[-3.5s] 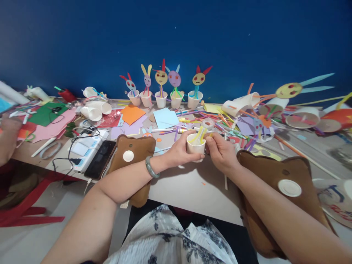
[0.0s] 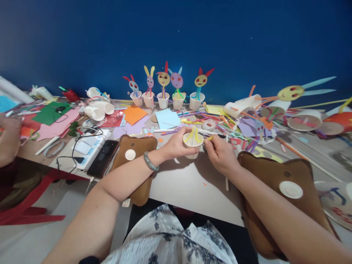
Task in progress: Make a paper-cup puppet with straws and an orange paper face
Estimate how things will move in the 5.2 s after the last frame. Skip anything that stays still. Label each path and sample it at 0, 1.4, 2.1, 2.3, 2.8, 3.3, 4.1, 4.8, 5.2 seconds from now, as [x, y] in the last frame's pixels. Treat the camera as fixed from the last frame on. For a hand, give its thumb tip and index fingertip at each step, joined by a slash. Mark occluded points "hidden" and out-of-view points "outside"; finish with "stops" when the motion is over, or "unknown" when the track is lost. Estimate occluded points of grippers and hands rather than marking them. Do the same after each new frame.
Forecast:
white paper cup with yellow straws: [193, 144] [187, 136] [187, 135] [188, 137] [191, 138] [194, 142] [197, 148] [200, 153] [200, 154]
left hand: [200, 150]/[194, 132] [197, 138]/[183, 122] [196, 137]/[183, 121] [196, 136]/[185, 122] [199, 140]/[188, 126] [204, 147]/[193, 128] [206, 157]/[198, 135] [207, 165]/[204, 141] [205, 166]/[205, 145]
right hand: [205, 139]/[211, 147] [220, 140]/[222, 141] [212, 149]/[216, 149] [213, 149]/[216, 150] [210, 136]/[205, 138] [209, 137]/[209, 143] [206, 141]/[205, 140] [204, 141]/[207, 145] [204, 142]/[206, 147]

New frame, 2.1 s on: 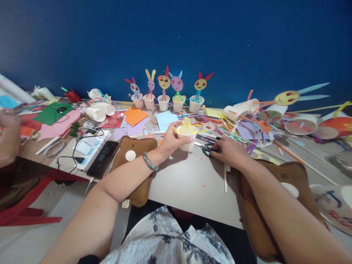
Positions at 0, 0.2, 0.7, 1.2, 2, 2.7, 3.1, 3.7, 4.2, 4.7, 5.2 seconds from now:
white paper cup with yellow straws: [186, 137] [188, 138] [190, 140] [194, 143] [196, 150] [199, 154] [199, 156] [198, 159] [200, 160] [194, 149] [193, 149]
left hand: [195, 139]/[183, 123] [195, 138]/[184, 124] [198, 141]/[188, 128] [203, 149]/[193, 130] [205, 158]/[198, 137] [205, 167]/[204, 143] [204, 168]/[204, 147] [205, 167]/[206, 148] [203, 150]/[200, 143] [196, 138]/[192, 136] [202, 152]/[195, 140]
right hand: [211, 151]/[214, 151] [212, 151]/[215, 152] [209, 139]/[205, 140] [208, 139]/[208, 145] [205, 143]/[204, 143] [203, 143]/[206, 147] [203, 144]/[205, 149] [202, 146]/[203, 148] [200, 147]/[200, 146] [205, 144]/[206, 147] [200, 148]/[207, 151]

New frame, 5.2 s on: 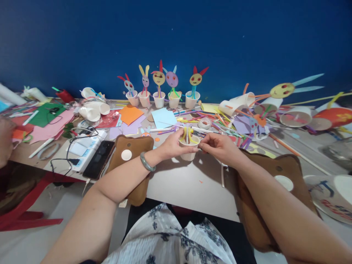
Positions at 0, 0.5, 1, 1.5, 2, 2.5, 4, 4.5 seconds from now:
left hand: [198, 148]/[191, 136] [199, 149]/[191, 138] [193, 133]/[190, 140] [193, 133]/[184, 141] [194, 131]/[183, 140] [187, 125]/[184, 135] [193, 154]/[193, 127] [195, 155]/[194, 139]
right hand: [197, 144]/[203, 147] [200, 143]/[206, 144] [199, 146]/[201, 144] [198, 146]/[193, 145] [200, 145]/[194, 146] [200, 144]/[193, 143] [204, 145]/[198, 134] [198, 141]/[198, 138]

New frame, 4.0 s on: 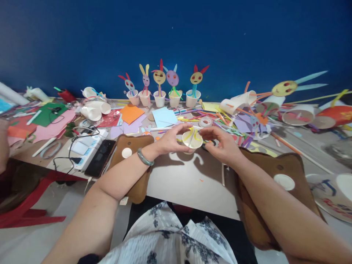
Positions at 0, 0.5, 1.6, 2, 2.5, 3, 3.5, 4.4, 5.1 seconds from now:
white paper cup with yellow straws: [191, 142] [193, 144] [195, 154] [194, 154] [194, 154] [195, 144] [200, 146] [184, 124] [181, 119]
left hand: [193, 153]/[194, 126] [195, 154]/[194, 138] [197, 139]/[194, 137] [199, 141]/[193, 139] [199, 141]/[193, 139] [197, 159]/[199, 127] [198, 157]/[201, 130] [180, 119]/[179, 116] [174, 115]/[176, 113]
right hand: [205, 144]/[199, 133] [198, 140]/[199, 136] [198, 141]/[200, 141] [198, 141]/[200, 143] [197, 140]/[200, 142] [200, 137]/[202, 137] [199, 140]/[199, 133] [205, 140]/[204, 139] [213, 149]/[211, 148]

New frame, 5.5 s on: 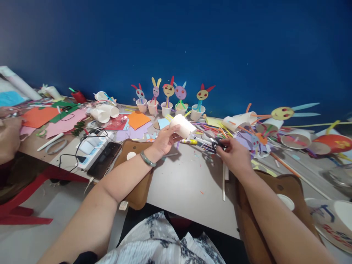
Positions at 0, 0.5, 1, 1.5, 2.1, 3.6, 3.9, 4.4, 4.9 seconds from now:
white paper cup with yellow straws: [183, 127] [190, 136] [188, 129] [190, 132] [192, 133] [192, 134] [192, 133] [190, 131] [192, 133]
black-handled scissors: [211, 144] [231, 136] [209, 148] [211, 148] stops
left hand: [182, 124]/[180, 125] [192, 138]/[185, 133] [179, 125]/[182, 126] [182, 128]/[187, 131] stops
right hand: [216, 146]/[218, 144] [210, 143]/[218, 143] [206, 150]/[214, 150] [212, 148]/[218, 149] [212, 148]/[217, 151] [209, 148]/[221, 155] [211, 147]/[223, 157] [210, 147]/[221, 150] [211, 147]/[221, 152]

